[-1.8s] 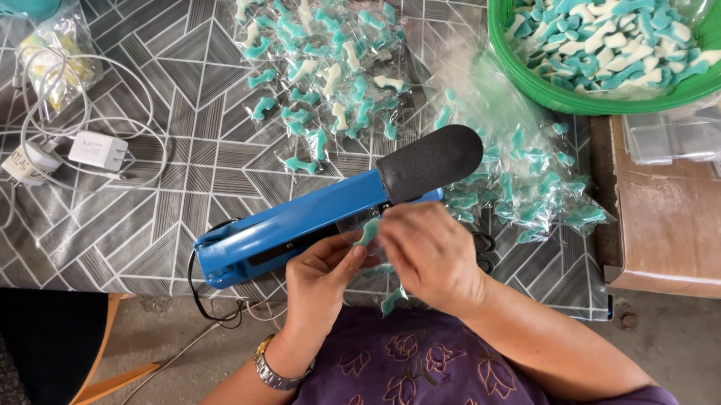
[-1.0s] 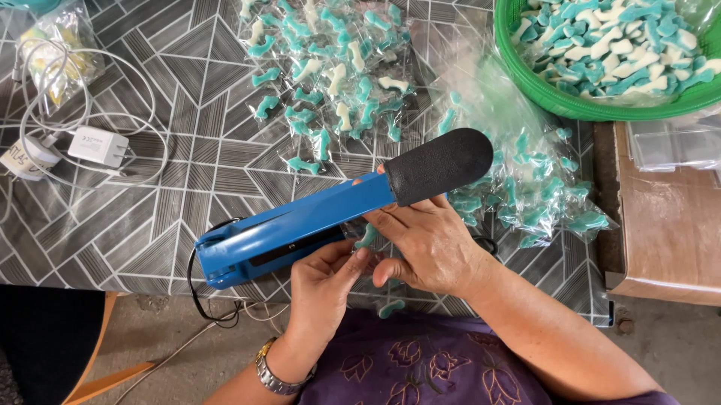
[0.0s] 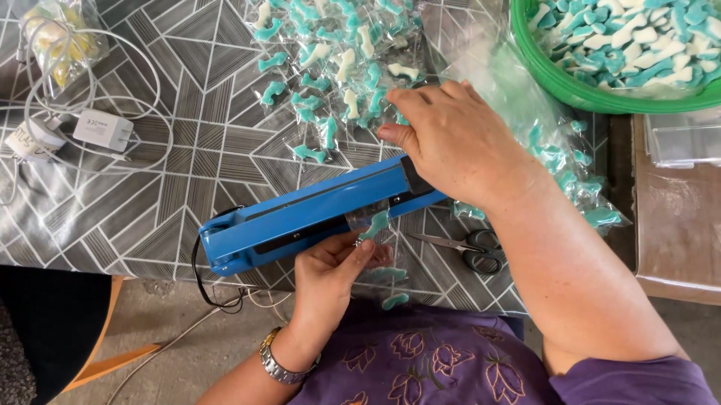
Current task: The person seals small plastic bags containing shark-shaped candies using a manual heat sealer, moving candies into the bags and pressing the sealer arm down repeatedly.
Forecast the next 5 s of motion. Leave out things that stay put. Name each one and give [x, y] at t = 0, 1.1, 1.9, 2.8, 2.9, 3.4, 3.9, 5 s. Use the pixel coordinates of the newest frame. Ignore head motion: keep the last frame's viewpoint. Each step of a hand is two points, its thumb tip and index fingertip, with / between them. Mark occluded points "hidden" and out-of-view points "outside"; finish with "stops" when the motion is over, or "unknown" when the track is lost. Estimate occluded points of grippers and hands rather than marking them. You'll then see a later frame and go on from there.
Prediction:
small clear bag with shark candy: [371, 222] [372, 225] [371, 225] [370, 226] [371, 230] [369, 226] [362, 238] [367, 226]
left hand: [370, 244]/[371, 233] [382, 249]/[389, 254] [380, 245]/[394, 240] [388, 238]/[392, 255] [387, 241]/[393, 256] [377, 244]/[374, 259] [374, 249]/[390, 250] [373, 246]/[372, 268]
right hand: [385, 133]/[389, 93] [384, 135]/[383, 133] [387, 137]/[383, 138] [410, 114]/[418, 126] [430, 123]/[426, 135] [392, 285]/[391, 198] [352, 297]/[339, 206] [374, 206]/[376, 182]

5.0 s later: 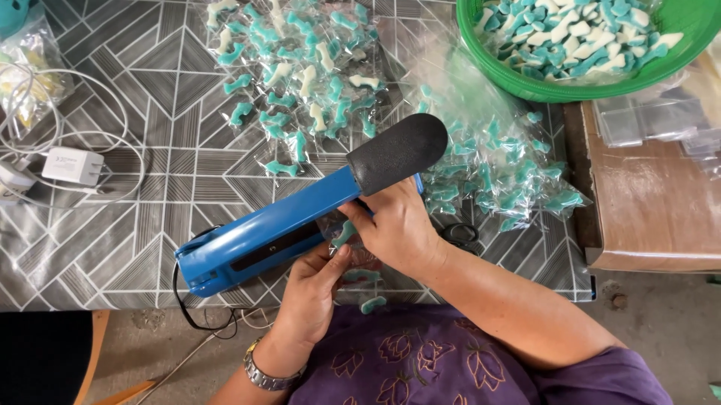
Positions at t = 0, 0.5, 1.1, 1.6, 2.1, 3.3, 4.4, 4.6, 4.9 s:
blue heat sealer with black handle: [304, 218] [304, 218] [304, 218] [304, 218] [291, 186] [288, 174] stops
small clear bag with shark candy: [339, 230] [369, 252] [582, 220] [592, 223] [529, 224] hidden hidden hidden hidden
small clear bag with shark candy: hidden hidden hidden hidden hidden hidden [459, 126] [514, 24] [349, 145]
left hand: [347, 248]/[348, 270] [378, 273]/[392, 268] [417, 279]/[417, 254] [388, 270]/[387, 248] [377, 237]/[375, 217] [388, 261]/[380, 231] [383, 231]/[377, 203] [288, 250]/[232, 238] [252, 262]/[120, 233]
right hand: [344, 210]/[343, 187] [376, 253]/[375, 218] [577, 240]/[604, 197] [584, 243]/[624, 195] [511, 247]/[531, 202] [491, 154]/[520, 115] [462, 138]/[481, 133] [508, 54]/[530, 49] [368, 146]/[371, 132]

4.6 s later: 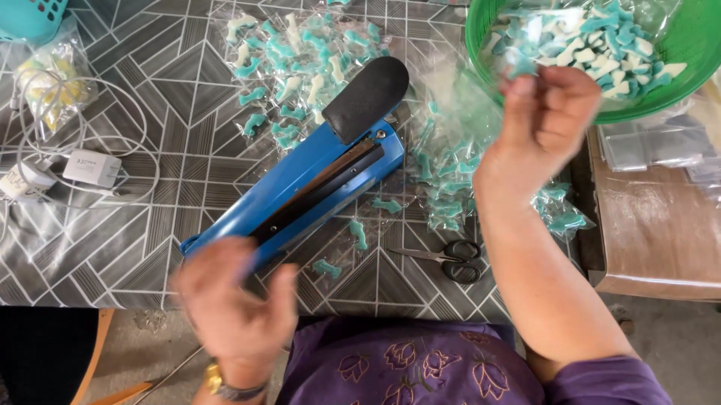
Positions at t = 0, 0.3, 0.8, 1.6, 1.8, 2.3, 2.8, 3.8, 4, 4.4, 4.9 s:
blue heat sealer with black handle: [296, 189] [295, 191] [324, 168] [323, 163] [323, 163] [323, 163] [326, 162] [328, 203] stops
small clear bag with shark candy: [518, 58] [356, 163] [360, 167] [347, 174] [344, 180] [335, 184] [327, 204] [360, 232] [357, 222] [360, 221] [351, 218]
left hand: [293, 264]/[240, 250] [257, 272]/[133, 238] [278, 249]/[166, 223] [348, 201]/[361, 205] [346, 201]/[357, 203] [346, 204]/[354, 203] [341, 229]/[343, 209] [369, 264]/[371, 259] [365, 235]/[369, 248] [364, 240]/[375, 253] [347, 236]/[374, 238]
right hand: [512, 86]/[533, 83] [375, 164]/[379, 151] [382, 164]/[388, 158] [364, 184]/[376, 172] [367, 183]/[373, 170] [365, 194]/[379, 167] [397, 178]/[385, 104] [397, 217]/[406, 148] [398, 215]/[395, 184] [362, 238]/[356, 198] [333, 164]/[343, 126]

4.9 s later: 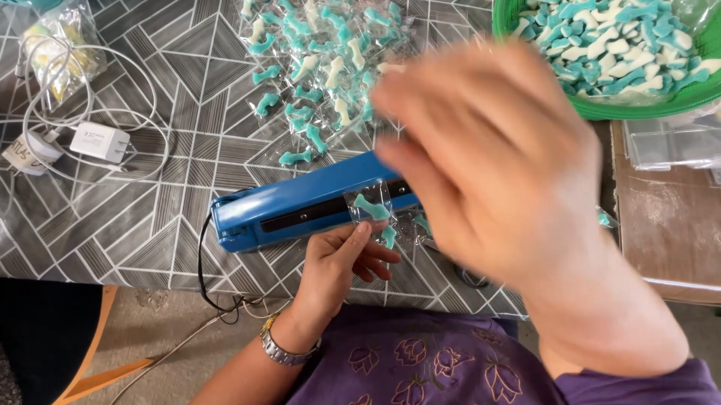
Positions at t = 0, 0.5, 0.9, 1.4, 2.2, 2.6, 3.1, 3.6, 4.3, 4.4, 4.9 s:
left hand: [365, 223]/[391, 227] [368, 221]/[390, 256] [368, 221]/[391, 245] [383, 218]/[393, 242] [380, 217]/[393, 236] [378, 215]/[391, 241] [381, 214]/[392, 240] [386, 225]/[392, 235] [381, 217]/[395, 233] [381, 218]/[391, 238] [379, 223]/[382, 247]
right hand: [374, 143]/[385, 102] [378, 121]/[389, 81] [370, 127]/[377, 94] [369, 130]/[376, 112] [371, 127]/[375, 116] [370, 127]/[375, 119] [373, 125]/[377, 118] [377, 117]/[387, 103] [432, 218]/[433, 161] [399, 251]/[397, 179] [358, 268]/[354, 194]

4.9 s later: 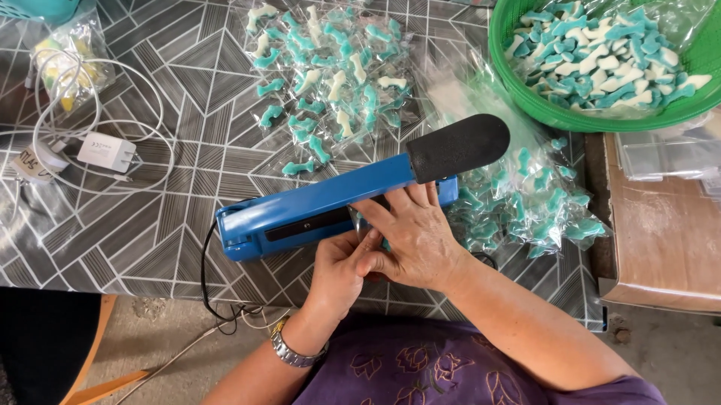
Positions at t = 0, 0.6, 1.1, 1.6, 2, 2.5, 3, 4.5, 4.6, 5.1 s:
right hand: [358, 276]/[354, 204] [382, 257]/[394, 188] [399, 265]/[388, 196] [435, 247]/[415, 199] [507, 258]/[503, 230] [376, 101]/[413, 88] [387, 132]/[396, 113] [391, 136]/[392, 125] [391, 137]/[392, 125] [393, 128]/[406, 136]

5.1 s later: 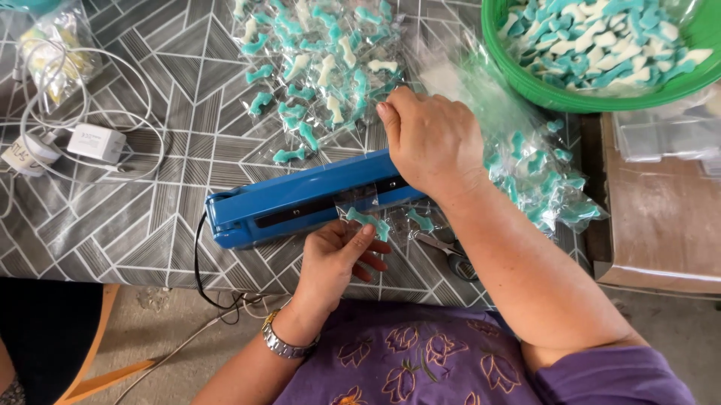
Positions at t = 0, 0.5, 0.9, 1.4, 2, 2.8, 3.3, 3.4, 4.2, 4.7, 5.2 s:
left hand: [373, 224]/[372, 233] [369, 227]/[374, 241] [361, 221]/[371, 240] [361, 223]/[373, 242] [361, 217]/[377, 242] [361, 217]/[378, 237] [361, 219]/[380, 235] [361, 219]/[379, 237] [357, 206]/[378, 238] [360, 205]/[380, 247] [360, 204]/[381, 247]
right hand: [380, 111]/[395, 119] [426, 133]/[465, 72] [376, 262]/[372, 180] [341, 267]/[334, 185] [373, 231]/[385, 175] [366, 175]/[370, 180] [375, 181]/[374, 173] [381, 172]/[378, 164] [365, 114]/[392, 84] [372, 116]/[387, 93] [375, 119]/[382, 94]

